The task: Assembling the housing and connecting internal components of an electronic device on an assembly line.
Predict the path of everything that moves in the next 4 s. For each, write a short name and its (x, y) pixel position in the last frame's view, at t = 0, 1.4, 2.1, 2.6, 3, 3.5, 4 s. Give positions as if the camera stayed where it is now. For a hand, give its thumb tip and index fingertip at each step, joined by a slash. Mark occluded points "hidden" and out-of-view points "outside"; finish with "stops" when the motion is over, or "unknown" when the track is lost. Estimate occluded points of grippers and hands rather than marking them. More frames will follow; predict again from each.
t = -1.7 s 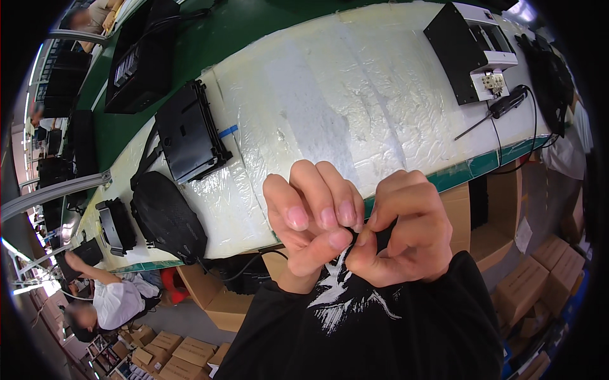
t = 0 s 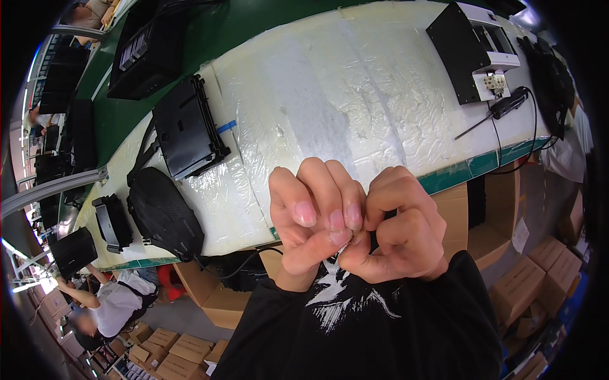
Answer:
left hand: (349, 239)/(295, 217) (342, 230)/(279, 208) (346, 229)/(283, 210) (348, 232)/(294, 212) (341, 231)/(300, 204) (360, 207)/(293, 184) (378, 165)/(354, 145)
right hand: (354, 221)/(385, 234) (352, 222)/(396, 235) (353, 219)/(401, 233) (360, 222)/(403, 231) (356, 218)/(396, 227) (386, 94)/(397, 92) (371, 87)/(374, 82)

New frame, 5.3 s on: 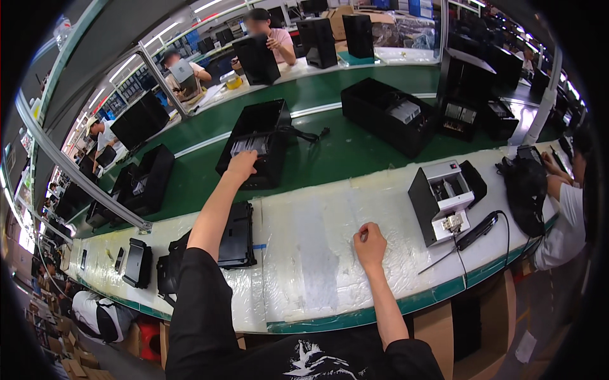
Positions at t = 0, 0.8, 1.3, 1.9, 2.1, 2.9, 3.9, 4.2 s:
black device housing with silver heat sinks: (255, 142) (304, 212) (297, 238) (299, 240) (294, 242) (308, 240) (314, 238) (316, 238)
bundled black power cord: (305, 135) (353, 196) (366, 210) (354, 217) (361, 224) (372, 294) (379, 294) (380, 292)
left hand: (253, 170)/(253, 158) (328, 277)/(331, 269) (321, 309)/(325, 301) (357, 282)/(350, 267) (342, 283)/(339, 273) (346, 296)/(359, 287) (342, 298)/(349, 289) (339, 299)/(349, 288)
right hand: (360, 232)/(363, 230) (368, 228)/(383, 212) (364, 208)/(369, 199) (352, 211)/(356, 198) (363, 217)/(369, 203) (377, 301)/(385, 288) (379, 299)/(381, 297) (378, 299)/(381, 297)

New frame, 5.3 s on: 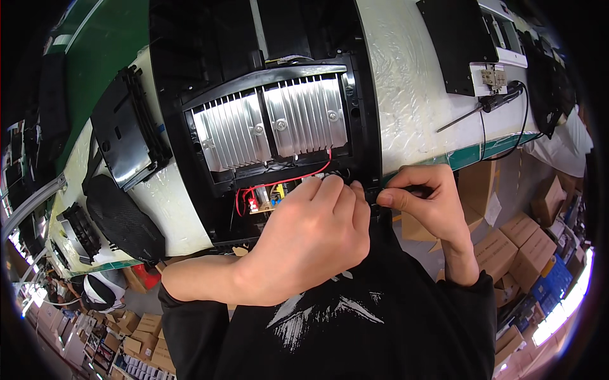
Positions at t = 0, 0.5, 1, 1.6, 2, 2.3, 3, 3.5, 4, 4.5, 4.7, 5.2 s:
black device housing with silver heat sinks: (268, 103) (275, 99) (271, 90) (260, 89) (269, 89) (295, 98) (308, 99) (301, 114) stops
bundled black power cord: (409, 195) (405, 197) (410, 209) (420, 212) stops
black plastic divider panel: (127, 127) (127, 127) (127, 127) (127, 127) (127, 127) (127, 127) (126, 121) (214, 69) (314, 12) (299, 30) (302, 37) (290, 39)
left hand: (340, 208)/(349, 190) (346, 209)/(354, 190) (346, 193)/(344, 188) (184, 177)/(163, 141) (214, 181)/(185, 132) (250, 204)/(209, 148) (153, 120)/(99, 128) (228, 193)/(104, 113) (155, 88)/(147, 37) (175, 83)/(176, 54) (178, 88)/(175, 66) (172, 91)/(168, 72)
right hand: (382, 200)/(387, 198) (388, 185)/(389, 183) (381, 171)/(384, 174) (363, 178)/(363, 136) (361, 189)/(366, 129) (388, 182)/(393, 149) (395, 176)/(404, 144) (465, 182)/(448, 88) (425, 77)/(448, 35) (381, 69)/(398, 39) (377, 66)/(396, 39) (366, 54)/(385, 35)

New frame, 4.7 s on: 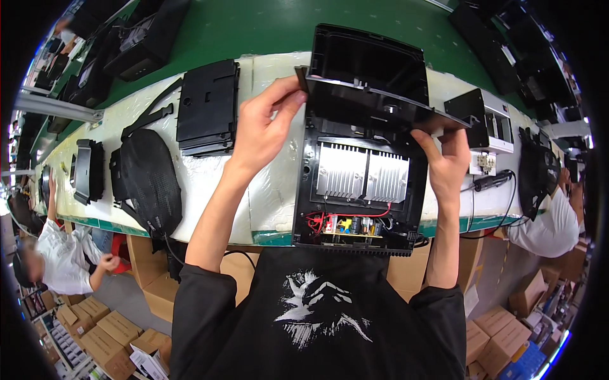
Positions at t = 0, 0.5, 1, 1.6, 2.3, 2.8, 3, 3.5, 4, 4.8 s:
black plastic divider panel: (383, 105) (375, 104) (373, 106) (362, 101) (361, 102) (369, 119) (373, 121) (371, 125) (379, 123) (380, 120)
black electric screwdriver: (492, 181) (492, 181) (492, 181) (492, 181) (492, 181) (492, 181) (492, 181) (492, 181) (492, 181) (506, 189)
left hand: (302, 97)/(305, 83) (296, 96)/(296, 83) (296, 97)/(296, 86) (291, 96)/(290, 91) (286, 95)/(287, 89) (296, 105)/(297, 87) (311, 104)/(324, 78) (348, 118)/(362, 111) (350, 125)/(373, 116) (317, 145)/(333, 105)
right hand: (414, 136)/(429, 122) (410, 127)/(423, 119) (409, 125)/(419, 117) (408, 124)/(418, 118) (405, 127)/(414, 118) (400, 132)/(425, 107) (405, 131)/(434, 104) (400, 132)/(407, 124) (398, 133)/(406, 120) (514, 183)/(511, 185)

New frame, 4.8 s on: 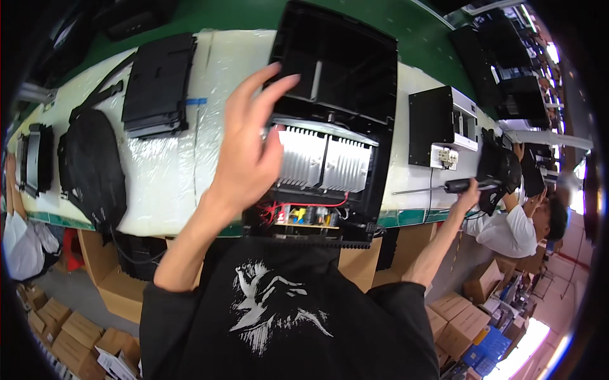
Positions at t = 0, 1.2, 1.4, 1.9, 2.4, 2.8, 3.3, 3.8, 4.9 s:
black device housing with silver heat sinks: (325, 131) (342, 137) (344, 138) (340, 143) (347, 148) (347, 155) (352, 158) (332, 144) (333, 139)
black electric screwdriver: (467, 185) (526, 132) (526, 158) (495, 331) (464, 296) (454, 295) (453, 297) (461, 287) (456, 286)
left hand: (269, 129)/(291, 84) (274, 172)/(272, 105) (278, 170)/(277, 105) (275, 171)/(272, 102) (275, 174)/(271, 101) (277, 174)/(275, 101) (287, 166)/(290, 100) (370, 214)/(405, 198) (364, 207)/(390, 201)
right hand: (477, 181)/(474, 182) (538, 121)/(531, 117) (543, 155)/(533, 146) outside/(514, 367) (460, 324)/(470, 282) (438, 299)/(456, 275) (413, 289)/(440, 278) (459, 358)/(523, 282) (460, 354)/(517, 282)

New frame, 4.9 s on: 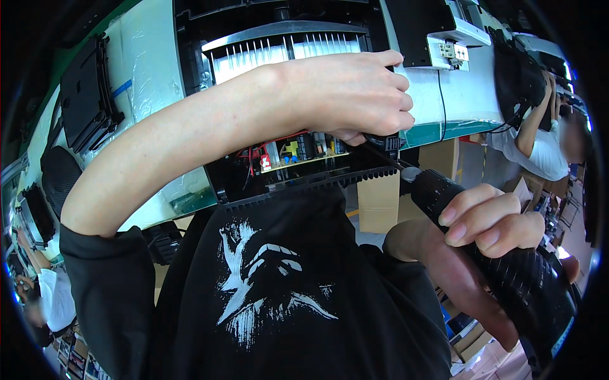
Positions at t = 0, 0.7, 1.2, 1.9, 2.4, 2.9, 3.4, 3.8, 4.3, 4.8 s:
black device housing with silver heat sinks: (287, 57) (287, 52) (284, 50) (284, 55) (283, 53) (284, 47) (285, 55) (255, 60) (252, 63) (236, 61)
black electric screwdriver: (495, 251) (495, 243) (489, 249) (566, 172) (558, 74) hidden hidden (452, 366) (330, 338) (272, 328)
left hand: (352, 132)/(385, 117) (389, 105)/(393, 98) (387, 103)/(391, 96) (218, 148)/(177, 81) (217, 153)/(178, 83) (226, 148)/(192, 75) (249, 135)/(205, 68) (237, 136)/(198, 75) (241, 137)/(198, 77) (225, 134)/(198, 79)
right hand: (489, 356)/(577, 260) (492, 347)/(580, 249) (478, 352)/(575, 260) (574, 233)/(572, 160) unknown

